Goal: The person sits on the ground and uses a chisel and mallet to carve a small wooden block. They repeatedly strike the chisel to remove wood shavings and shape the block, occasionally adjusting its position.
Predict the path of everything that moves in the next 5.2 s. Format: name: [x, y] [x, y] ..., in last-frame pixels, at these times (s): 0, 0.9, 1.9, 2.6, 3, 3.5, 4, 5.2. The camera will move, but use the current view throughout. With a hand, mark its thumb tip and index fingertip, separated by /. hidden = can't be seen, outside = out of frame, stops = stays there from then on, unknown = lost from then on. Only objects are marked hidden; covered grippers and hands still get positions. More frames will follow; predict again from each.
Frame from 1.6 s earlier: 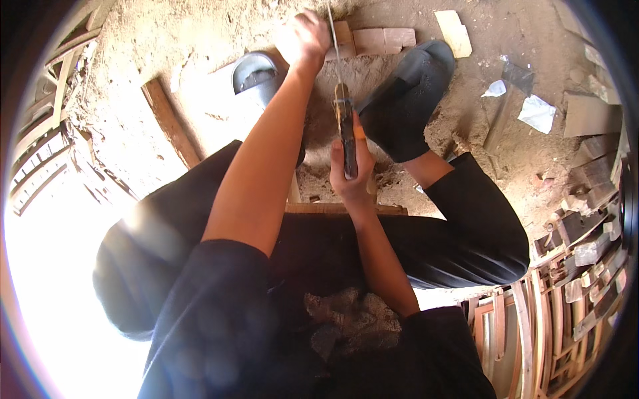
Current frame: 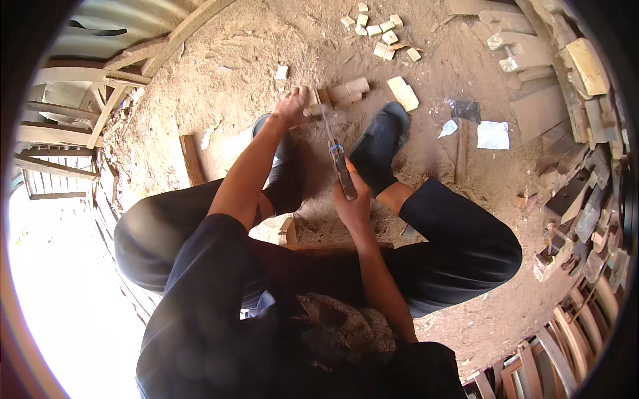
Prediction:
hand saw: [334, 148] [332, 145] [339, 128] [339, 120] [335, 121] [343, 112] [351, 159] [341, 141]
small pale wooden block: [316, 98] [322, 98] [320, 96] [324, 94] [322, 93] [329, 89] [328, 90] [324, 93]
left hand: [312, 122]/[300, 84] [323, 108]/[311, 91] [321, 101]/[309, 89] [326, 104]/[312, 85] [320, 105]/[311, 79] [331, 107]/[319, 86] [331, 107]/[317, 84] [325, 108]/[309, 88]
right hand: [336, 181]/[340, 155] [333, 188]/[342, 161] [339, 171]/[350, 149] [343, 173]/[353, 150] [342, 173]/[350, 149] [356, 159]/[359, 141] [363, 211]/[367, 194] [350, 181]/[356, 165]

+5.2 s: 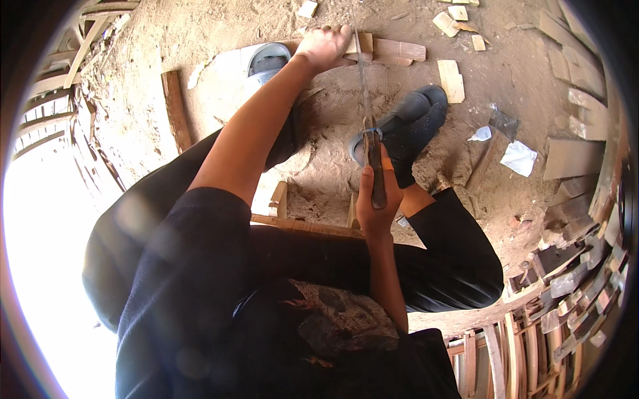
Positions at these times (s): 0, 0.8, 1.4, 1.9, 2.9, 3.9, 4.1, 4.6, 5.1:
hand saw: [367, 120] [358, 139] [362, 130] [363, 137] [378, 151] [366, 134] [374, 136] [392, 127] [366, 150]
left hand: [352, 62]/[340, 34] [352, 63]/[342, 33] [352, 60]/[346, 30] [344, 57]/[339, 20] [356, 63]/[348, 35] [344, 19]/[334, 29] [335, 20]/[327, 30] [340, 18]/[329, 29] [338, 2]/[326, 16]
right hand: [367, 173]/[377, 151] [346, 199]/[364, 175] [348, 186]/[366, 163] [362, 185]/[374, 162] [372, 208]/[382, 186] [354, 196]/[370, 174] [371, 198]/[381, 175] [417, 187]/[411, 167] [360, 208]/[373, 179]

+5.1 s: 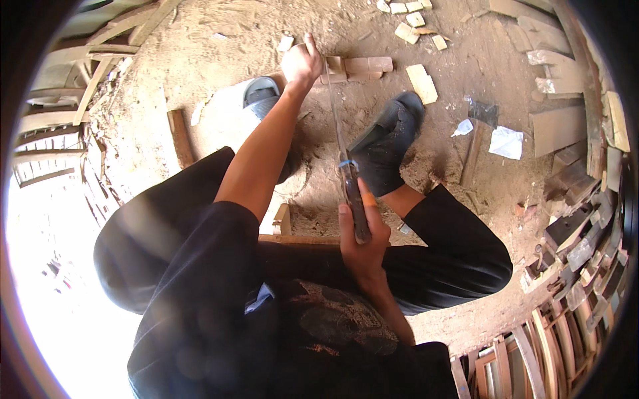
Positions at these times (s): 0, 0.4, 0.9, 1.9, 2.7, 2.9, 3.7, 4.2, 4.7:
hand saw: [341, 145] [403, 162] [465, 124] [459, 112] [447, 108] stops
small pale wooden block: [329, 66] [303, 8] outside [360, 44] [378, 77] [394, 63] outside outside outside
small wooden offcut: hidden hidden [320, 2] [369, 110] [407, 218] [440, 253] outside [556, 310] hidden
left hand: [312, 34]/[305, 48] outside [305, 41]/outside [325, 126]/[337, 39] [329, 218]/[342, 182] [334, 263]/[388, 310] unknown
right hand: [351, 206]/[359, 179] [464, 257]/[451, 217] [489, 150]/[478, 163] [474, 146]/[465, 148] [518, 153]/[351, 146] [546, 224]/[385, 194] outside [490, 347]/[537, 241] [614, 208]/[473, 17]

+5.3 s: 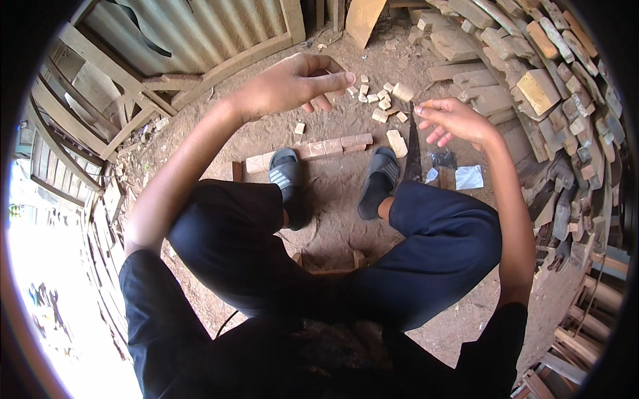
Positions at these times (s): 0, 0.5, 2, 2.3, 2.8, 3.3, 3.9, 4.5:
small pale wooden block: [403, 92] [427, 108] stops
thick weathered wooden beam: [236, 172] [236, 172] [216, 187] [250, 128] [306, 168] stops
left hand: [356, 79]/[343, 84] [222, 128]/[216, 132] [225, 208]/[201, 201] [257, 138]/[235, 134] [290, 159]/[312, 166] [304, 162]/[318, 173] [290, 157]/[314, 161] [304, 159]/[320, 168]
right hand: [415, 108]/[416, 110] [481, 90]/[465, 85] [474, 90]/[453, 86] [487, 78]/[468, 66] [469, 140]/[450, 134] [420, 157]/[391, 171] [416, 156]/[388, 166] [414, 151]/[387, 165]

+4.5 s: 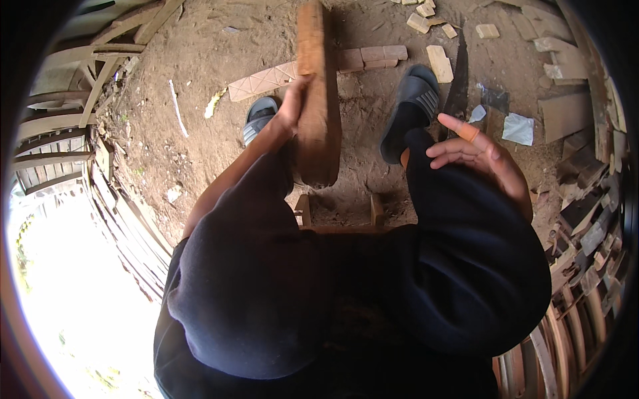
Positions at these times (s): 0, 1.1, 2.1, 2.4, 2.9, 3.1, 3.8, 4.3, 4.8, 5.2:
thick weathered wooden beam: [318, 95] [346, 98] [338, 107] stops
chisel with frayed wooden handle: hidden hidden hidden hidden hidden hidden [431, 198] [457, 173] [455, 177] [448, 80]
left hand: [311, 77]/[333, 87] [358, 19]/[355, 11] [288, 81]/[293, 81] [223, 160]/[239, 155] [150, 176]/[162, 155] [119, 199]/[125, 175] [285, 272]/[297, 270] [262, 331]/[280, 331] [205, 372]/[233, 381] [313, 121]/[310, 97]
right hand: [499, 138]/[439, 121] [497, 144]/[440, 126] [465, 117]/[433, 111] [487, 151]/[476, 138] [480, 211]/[474, 186] [405, 259]/[416, 214] [411, 135]/[407, 137] [445, 171]/[459, 165] [446, 176]/[468, 173] [420, 97]/[428, 76]

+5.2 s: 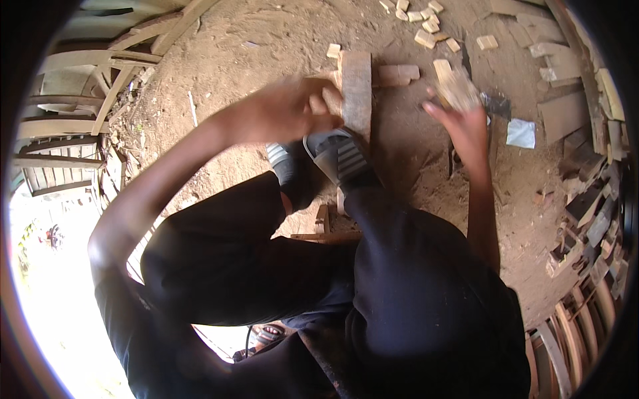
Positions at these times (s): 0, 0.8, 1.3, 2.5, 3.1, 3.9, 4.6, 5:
chisel with frayed wooden handle: [456, 90] [288, 71] [290, 91] [288, 108] [298, 127] [346, 40] [355, 33] [357, 33]
dark-headed mallet with wooden handle: [496, 110] [496, 110] [496, 110] [496, 110] [496, 110] [487, 121] [489, 118] [493, 99]
left hand: [345, 127]/[338, 106] [304, 39]/[297, 51] [319, 79]/[320, 87] [315, 89]/[308, 103] [321, 118]/[320, 131] [357, 6]/[351, 18] [365, 2]/[361, 11] outside/[365, 5]
right hand: [432, 106]/[437, 87] [481, 126]/[493, 124] [473, 111]/[469, 108] unknown

